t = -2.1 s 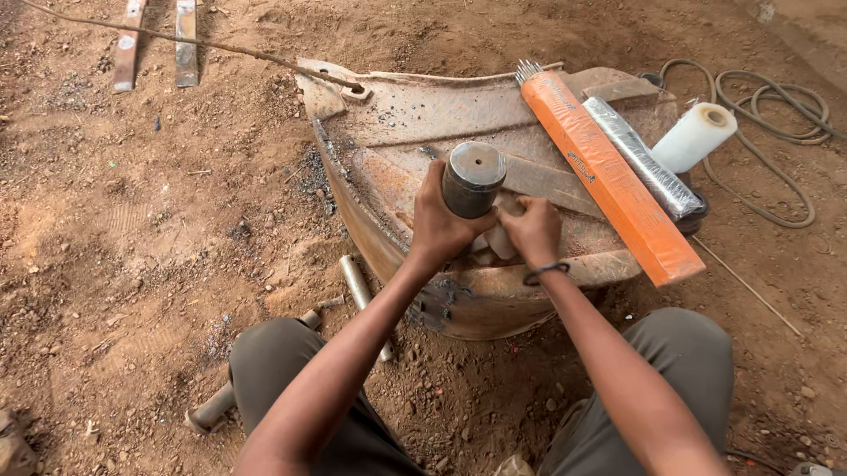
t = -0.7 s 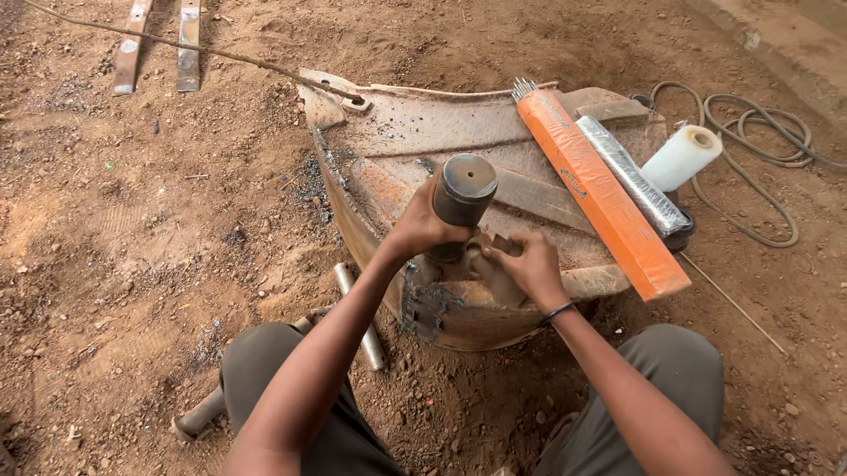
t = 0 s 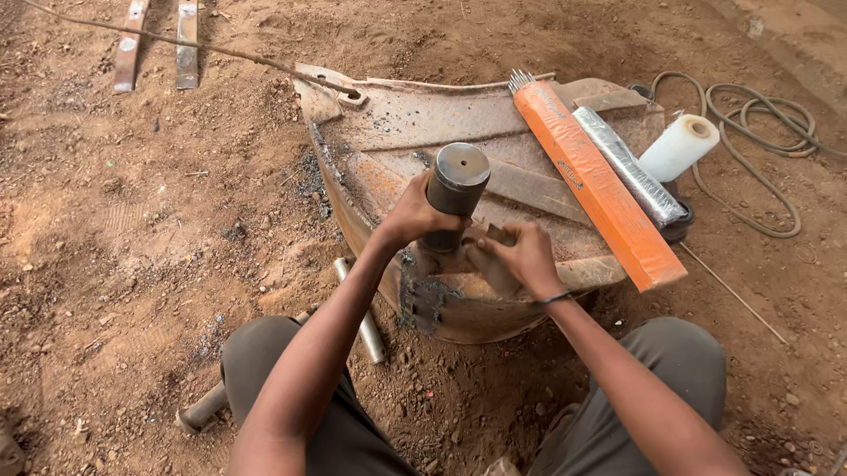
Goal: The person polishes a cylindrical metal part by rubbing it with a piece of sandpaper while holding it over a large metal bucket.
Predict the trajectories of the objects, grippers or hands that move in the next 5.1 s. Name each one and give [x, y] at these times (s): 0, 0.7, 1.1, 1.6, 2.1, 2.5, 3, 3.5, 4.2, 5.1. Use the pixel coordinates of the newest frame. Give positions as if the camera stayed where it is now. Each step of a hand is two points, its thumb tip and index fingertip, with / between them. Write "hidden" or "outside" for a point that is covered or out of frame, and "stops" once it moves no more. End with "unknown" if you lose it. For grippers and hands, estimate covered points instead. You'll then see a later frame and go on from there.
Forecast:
brown sandpaper piece: [495, 260] [489, 248] [491, 250] [494, 254] [497, 259] [495, 255] [486, 241] [482, 241] [498, 256] [494, 246]
right hand: [482, 241]/[495, 242] [478, 228]/[494, 232] [477, 231]/[493, 234] [478, 233]/[493, 237] [482, 239]/[498, 242] [479, 235]/[499, 231] [475, 225]/[494, 221] [469, 224]/[484, 223] [483, 236]/[501, 239] [482, 223]/[500, 228]

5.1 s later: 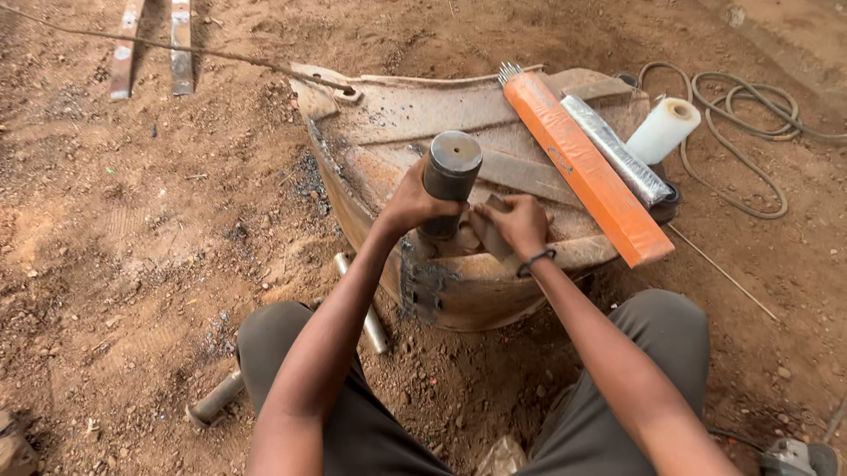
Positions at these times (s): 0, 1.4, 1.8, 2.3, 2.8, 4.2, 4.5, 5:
left hand: [459, 207]/[455, 161] [460, 204]/[453, 156] [462, 206]/[451, 158] [465, 207]/[445, 157] [464, 209]/[444, 157] [474, 199]/[439, 165] stops
right hand: [478, 208]/[495, 213] [478, 215]/[496, 218] [481, 219]/[506, 212] [484, 233]/[508, 193] [474, 234]/[496, 201] [477, 207]/[483, 207] [478, 219]/[489, 221] [478, 200]/[481, 202]

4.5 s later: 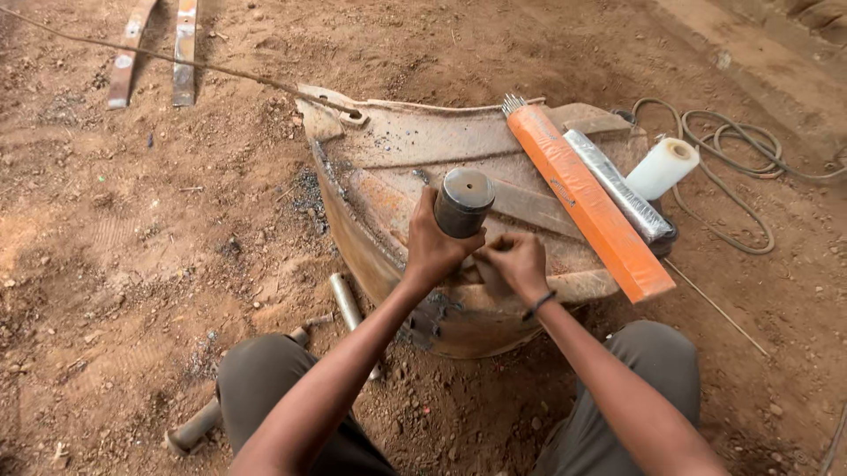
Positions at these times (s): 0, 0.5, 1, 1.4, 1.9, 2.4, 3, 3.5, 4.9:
brown sandpaper piece: [492, 270] [494, 253] [495, 276] [498, 278] [494, 254] [495, 260] [499, 282] [487, 266] [501, 278]
left hand: [482, 233]/[449, 200] [482, 231]/[448, 194] [479, 229]/[450, 192] [476, 231]/[451, 186] [477, 237]/[456, 182] [474, 244]/[461, 185] [469, 247]/[462, 187] [468, 247]/[465, 195] [465, 242]/[462, 199]
right hand: [482, 249]/[493, 251] [483, 230]/[486, 232] [480, 250]/[488, 249] [478, 252]/[490, 252] [482, 239]/[491, 239] [482, 240]/[490, 242] [482, 255]/[491, 254] [475, 241]/[482, 242] [482, 253]/[495, 253]

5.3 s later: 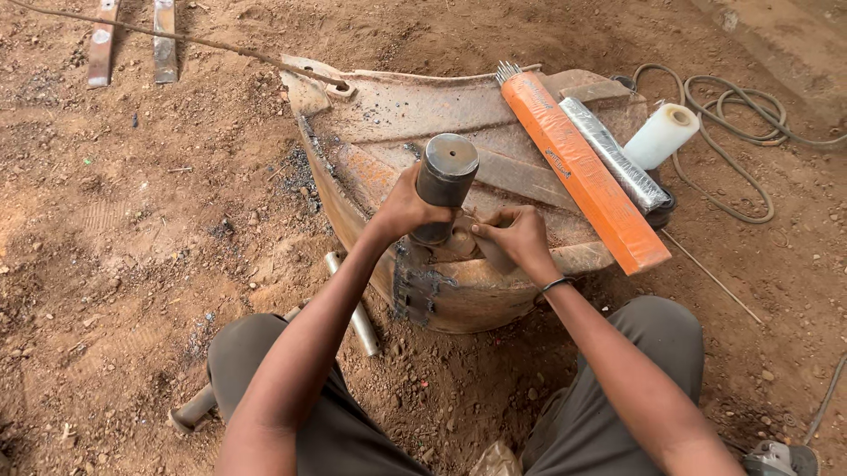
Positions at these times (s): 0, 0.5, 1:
brown sandpaper piece: [494, 249] [503, 258] [495, 216]
right hand: [476, 230]/[488, 229] [492, 247]/[501, 243] [483, 230]/[495, 200]

